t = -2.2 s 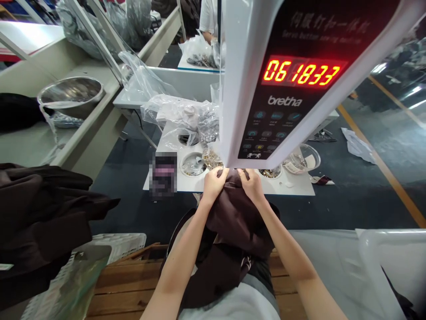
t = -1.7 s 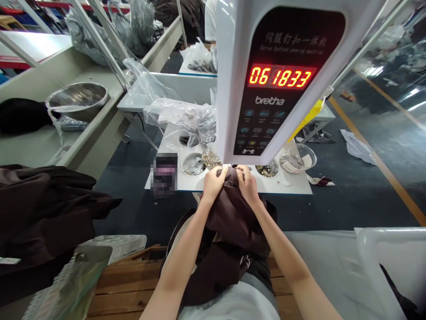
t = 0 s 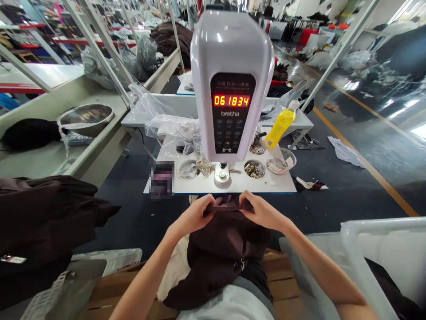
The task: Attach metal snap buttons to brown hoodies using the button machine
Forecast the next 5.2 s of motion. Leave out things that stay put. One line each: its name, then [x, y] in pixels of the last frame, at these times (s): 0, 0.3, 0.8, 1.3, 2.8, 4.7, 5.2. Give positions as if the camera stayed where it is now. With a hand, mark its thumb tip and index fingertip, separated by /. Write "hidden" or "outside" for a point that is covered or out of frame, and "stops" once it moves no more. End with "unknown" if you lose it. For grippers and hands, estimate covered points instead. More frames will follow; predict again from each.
brown hoodie with cream panels: [225, 244] [226, 244] [224, 243] [212, 243] [221, 248] hidden [212, 257]
left hand: [213, 211]/[213, 210] [210, 229]/[211, 239] [207, 229]/[214, 233] [157, 251]/[164, 242] [245, 272]/[252, 270] unknown
right hand: [243, 209]/[240, 205] [254, 230]/[252, 238] [247, 242]/[248, 249] [250, 224]/[245, 213] [251, 239]/[250, 233] unknown

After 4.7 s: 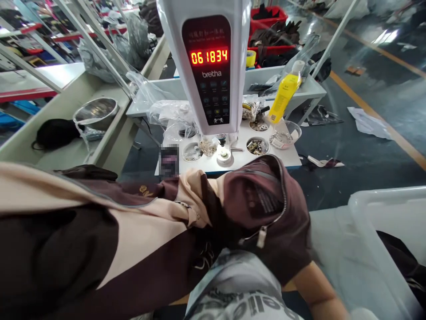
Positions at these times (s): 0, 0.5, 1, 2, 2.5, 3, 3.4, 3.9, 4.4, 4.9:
brown hoodie with cream panels: hidden [219, 225] [230, 225] [219, 222] [226, 219] [229, 216] [226, 217] [224, 212] stops
small metal snap cap: hidden hidden hidden hidden hidden hidden hidden [242, 149] [241, 149] [225, 147]

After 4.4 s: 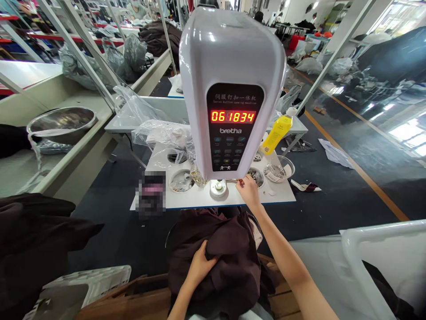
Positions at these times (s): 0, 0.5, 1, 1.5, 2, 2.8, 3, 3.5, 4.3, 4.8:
small metal snap cap: [237, 181] [222, 182] [217, 181] [216, 181] hidden hidden hidden hidden hidden hidden
small metal snap piece: hidden hidden hidden hidden [275, 166] [277, 165] [261, 202] [238, 232] [235, 233] [233, 237]
left hand: [220, 253]/[217, 245] [219, 253]/[217, 245] [219, 252]/[216, 242] [220, 252]/[216, 241] [219, 253]/[216, 241] [212, 252]/[208, 241] [224, 242]/[223, 230] [232, 244]/[239, 230] [231, 243]/[237, 226] [233, 240]/[242, 229]
right hand: [240, 182]/[236, 181] [225, 182]/[222, 181] [220, 181]/[217, 181] [222, 183]/[219, 181] [278, 170]/[277, 170] [278, 168]/[276, 166] [264, 206]/[262, 196] [239, 242]/[246, 231] [246, 236]/[239, 233] [241, 236]/[233, 235]

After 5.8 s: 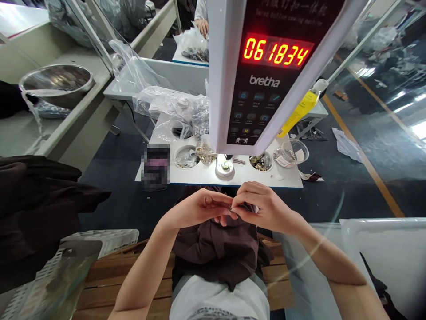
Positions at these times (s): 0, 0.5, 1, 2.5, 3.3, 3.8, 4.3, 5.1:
small metal snap piece: [230, 210] [228, 162] [227, 163] [227, 163] [227, 163] [227, 168] [232, 183] [231, 183]
left hand: [230, 211]/[241, 204] [219, 207]/[222, 210] stops
right hand: [237, 208]/[234, 210] [231, 164]/[230, 165] [228, 163]/[231, 164] [228, 163]/[230, 163] [229, 163]/[228, 161] [230, 169]/[229, 170] [238, 183]/[233, 185] [238, 183]/[233, 187]

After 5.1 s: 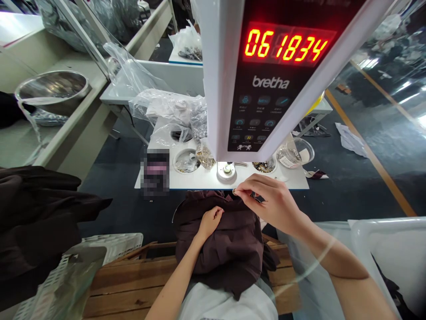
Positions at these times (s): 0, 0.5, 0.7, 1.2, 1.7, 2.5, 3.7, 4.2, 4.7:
small metal snap piece: [234, 191] [232, 203] [232, 214] [235, 227] [237, 232] [232, 207] [228, 166] stops
left hand: [222, 211]/[225, 213] [233, 218]/[231, 203] [232, 225]/[231, 206] [232, 234]/[235, 218] [235, 241]/[237, 225] [232, 212]/[225, 195] [222, 210]/[224, 210] stops
right hand: [241, 192]/[237, 195] [240, 203]/[236, 207] [239, 213]/[235, 218] [245, 227]/[239, 229] [248, 232]/[241, 236] [239, 205]/[238, 208] [229, 166]/[236, 171] [229, 167]/[234, 170] [230, 166]/[229, 168]

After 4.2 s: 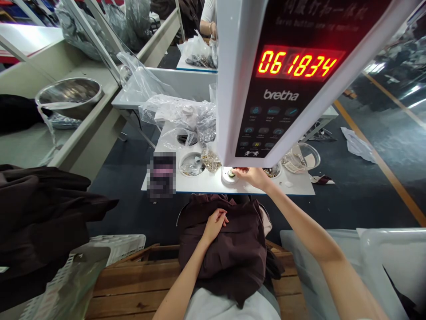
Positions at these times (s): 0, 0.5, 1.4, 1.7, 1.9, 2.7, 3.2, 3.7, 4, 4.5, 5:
brown hoodie with cream panels: [224, 247] [224, 247] [224, 247] [226, 247] [229, 250] [287, 306] [275, 301] [275, 313] [268, 295] [272, 286] [266, 279]
left hand: [225, 214]/[227, 214] [225, 214]/[227, 214] [226, 215]/[228, 214] [230, 227]/[225, 207] [231, 237]/[230, 215] [238, 236]/[236, 235] [241, 238]/[239, 238] [258, 280]/[254, 268] [248, 245]/[248, 246] [244, 237]/[249, 227] [243, 233]/[245, 223]
right hand: [234, 171]/[239, 174] [235, 171]/[233, 173] [244, 172]/[242, 169] [246, 209]/[241, 207] [244, 231]/[240, 216] [269, 226]/[261, 231] [274, 234]/[262, 230] [274, 276]/[278, 295] [278, 262]/[271, 256] [269, 245]/[270, 241] [264, 229]/[260, 225]

